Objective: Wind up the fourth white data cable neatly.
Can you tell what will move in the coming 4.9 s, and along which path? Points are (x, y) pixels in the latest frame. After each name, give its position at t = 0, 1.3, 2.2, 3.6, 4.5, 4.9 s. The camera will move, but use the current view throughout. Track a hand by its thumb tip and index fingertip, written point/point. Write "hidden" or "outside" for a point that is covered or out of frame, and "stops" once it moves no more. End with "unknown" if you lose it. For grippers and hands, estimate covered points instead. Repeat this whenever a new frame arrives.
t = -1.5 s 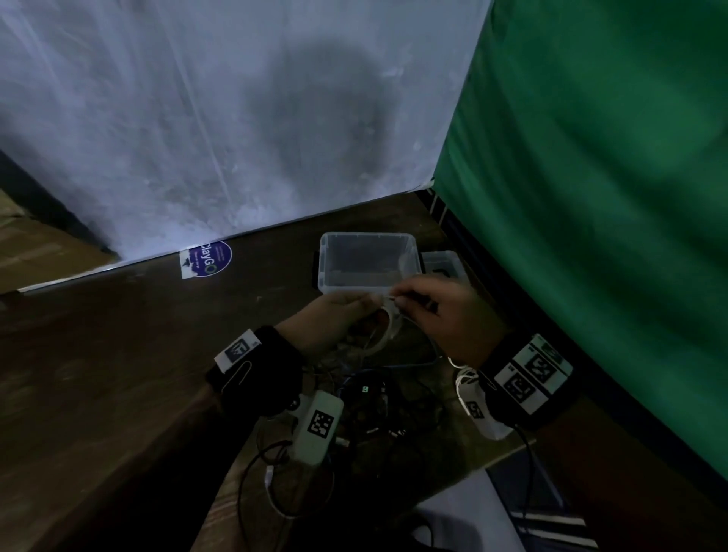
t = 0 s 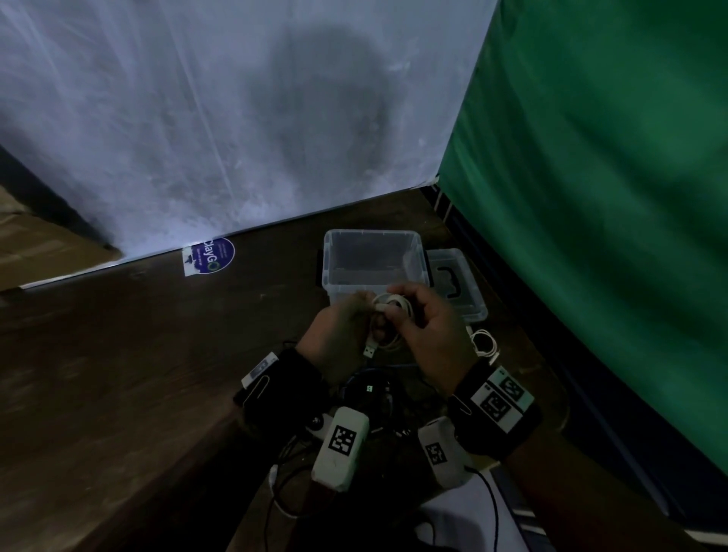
white data cable: (390, 315) (392, 316) (392, 331) (395, 322) (432, 321) (463, 359)
left hand: (373, 302)/(386, 311) (378, 312)/(388, 302) (386, 310)/(398, 319) (391, 295)/(402, 277) (432, 294)/(434, 298) (439, 397)/(439, 384)
right hand: (389, 305)/(389, 290) (396, 313)/(392, 294) (407, 277)/(410, 281) (402, 300)/(411, 299) (443, 304)/(450, 301) (474, 358)/(472, 354)

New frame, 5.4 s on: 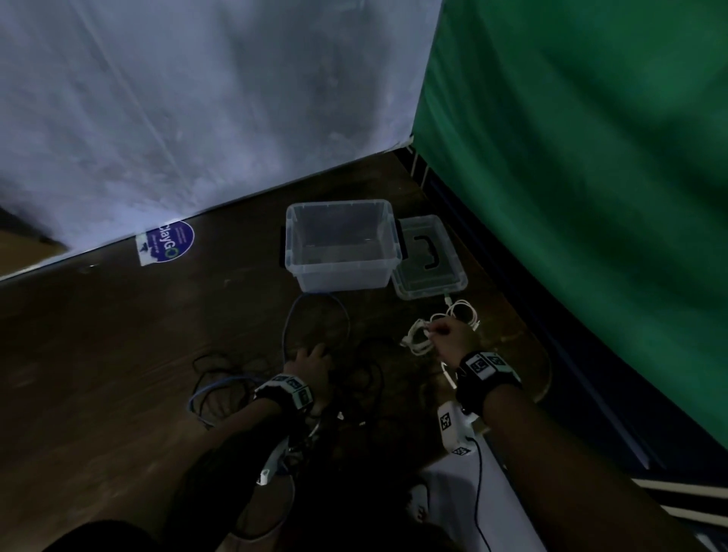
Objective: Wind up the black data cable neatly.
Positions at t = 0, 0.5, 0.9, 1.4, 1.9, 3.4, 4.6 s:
thick black data cable: hidden (362, 373) (366, 334) (367, 286) (385, 272) (339, 262) (338, 277)
left hand: (329, 386)/(332, 361) (351, 385)/(352, 381) (362, 338)/(360, 331) (306, 310)/(311, 326) (375, 275)/(378, 295) (329, 260)/(325, 278) (318, 258)/(338, 259)
right hand: (430, 334)/(425, 331) (412, 361)/(418, 345) (373, 325)/(373, 328) (469, 244)/(468, 263) (390, 248)/(391, 258) (324, 270)/(340, 270) (367, 286)/(364, 298)

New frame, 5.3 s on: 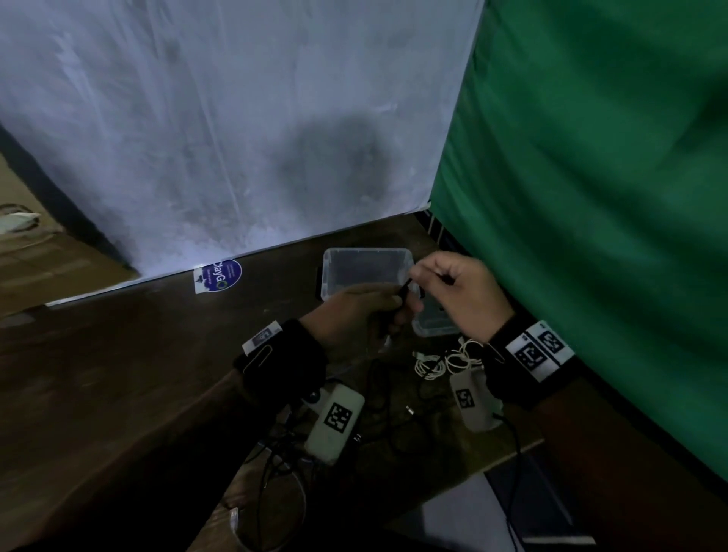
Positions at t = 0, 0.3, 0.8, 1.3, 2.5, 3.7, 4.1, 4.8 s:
thick black data cable: (398, 298) (361, 289) (393, 299) (360, 294) (387, 302) (365, 285) (357, 299) (348, 289)
left hand: (401, 301)/(419, 307) (354, 258)/(364, 252) (390, 300)/(410, 303) (358, 280)/(370, 277) (387, 299)/(407, 302) (363, 271)/(381, 269) (355, 291)/(371, 291) (337, 269)/(350, 264)
right hand: (416, 267)/(416, 282) (378, 336)/(367, 336) (408, 275)/(406, 277) (377, 329)/(374, 336) (402, 277)/(401, 288) (392, 306)/(383, 310) (368, 331)/(363, 336) (370, 343)/(361, 339)

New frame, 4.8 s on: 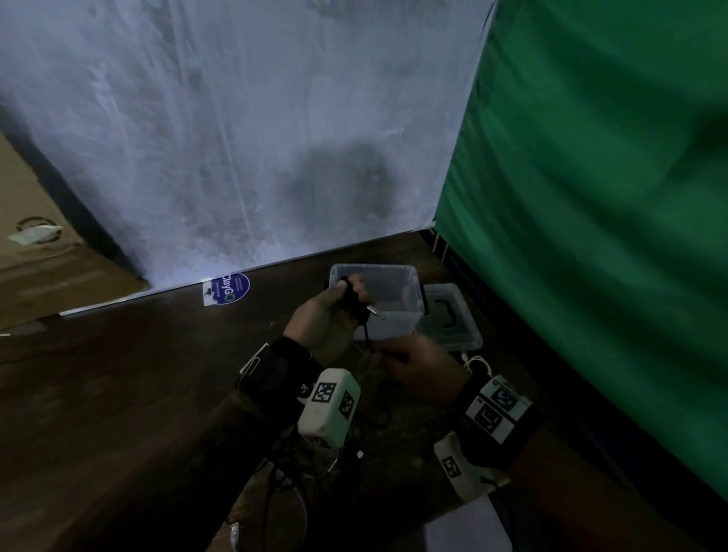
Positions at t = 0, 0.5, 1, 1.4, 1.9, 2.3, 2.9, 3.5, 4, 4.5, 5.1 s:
thick black data cable: (355, 303) (380, 340) (379, 309) (380, 311) (374, 303) (385, 319) (390, 317) (394, 327) (396, 358) (396, 328) (405, 323)
left hand: (344, 283)/(357, 279) (381, 321)/(398, 337) (376, 277)/(369, 307) (372, 288)/(381, 308) (356, 272)/(359, 295) (375, 288)/(375, 307) (379, 293)/(399, 311) (399, 309)/(403, 311) (405, 327)/(414, 331) (390, 310)/(390, 316) (400, 311)/(413, 310)
right hand: (375, 356)/(366, 353) (403, 312)/(397, 319) (397, 318)/(383, 322) (397, 318)/(395, 329) (407, 331)/(395, 327) (408, 300)/(407, 293) (396, 290)/(398, 300) (410, 290)/(411, 294) (438, 262)/(452, 287) (431, 323)/(426, 315) (388, 335)/(399, 300)

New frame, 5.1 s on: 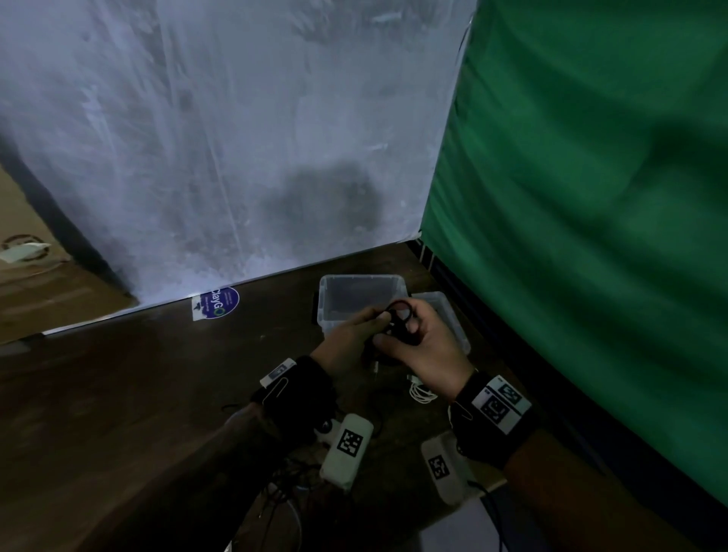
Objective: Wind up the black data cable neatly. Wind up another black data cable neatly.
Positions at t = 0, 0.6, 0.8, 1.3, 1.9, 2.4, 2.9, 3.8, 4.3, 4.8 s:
thick black data cable: (394, 328) (384, 325) (387, 330) (388, 332) (392, 335) (399, 350) (409, 386) (419, 401) (426, 413) (426, 413)
thin black data cable: hidden hidden hidden hidden hidden hidden hidden (378, 413) (372, 345) (358, 290)
left hand: (388, 316)/(401, 315) (393, 319)/(394, 307) (398, 324)/(400, 309) (398, 311)/(400, 318) (403, 320)/(407, 322) (394, 341)/(405, 336) (383, 377)/(382, 377) (362, 425)/(364, 403) (365, 357)/(365, 358) (328, 347)/(332, 346)
right hand: (377, 339)/(387, 306) (394, 307)/(404, 321) (398, 306)/(407, 317) (404, 302)/(398, 313) (414, 291)/(413, 302) (428, 299)/(431, 310) (423, 391)/(425, 385) (403, 423)/(402, 412) (381, 331)/(385, 346) (427, 269)/(428, 290)

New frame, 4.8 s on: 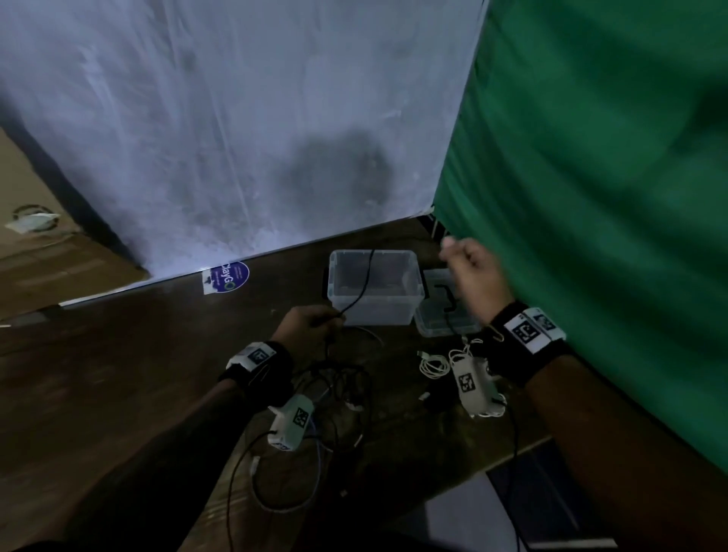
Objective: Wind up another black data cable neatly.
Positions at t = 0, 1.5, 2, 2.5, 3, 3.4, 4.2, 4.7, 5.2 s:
thin black data cable: (371, 264) (362, 299) (371, 282) (370, 312) (370, 286) (364, 282) (385, 270) (387, 260) (360, 293)
tangle of blue and black cables: (330, 393) (339, 392) (320, 373) (328, 339) (329, 335) (338, 341) (309, 367) (335, 378) (329, 375)
left hand: (339, 322)/(343, 321) (348, 327)/(354, 324) (343, 330)/(331, 312) (304, 293)/(312, 297) (301, 301)/(306, 305) (324, 329)/(331, 297) (270, 348)/(270, 343) (344, 339)/(348, 337) (344, 326)/(347, 321)
right hand: (444, 242)/(444, 265) (353, 325)/(360, 328) (397, 256)/(394, 272) (381, 297)/(390, 294) (374, 292)/(380, 304) (357, 298)/(359, 302) (418, 241)/(418, 259) (405, 222)/(409, 234) (349, 318)/(345, 318)

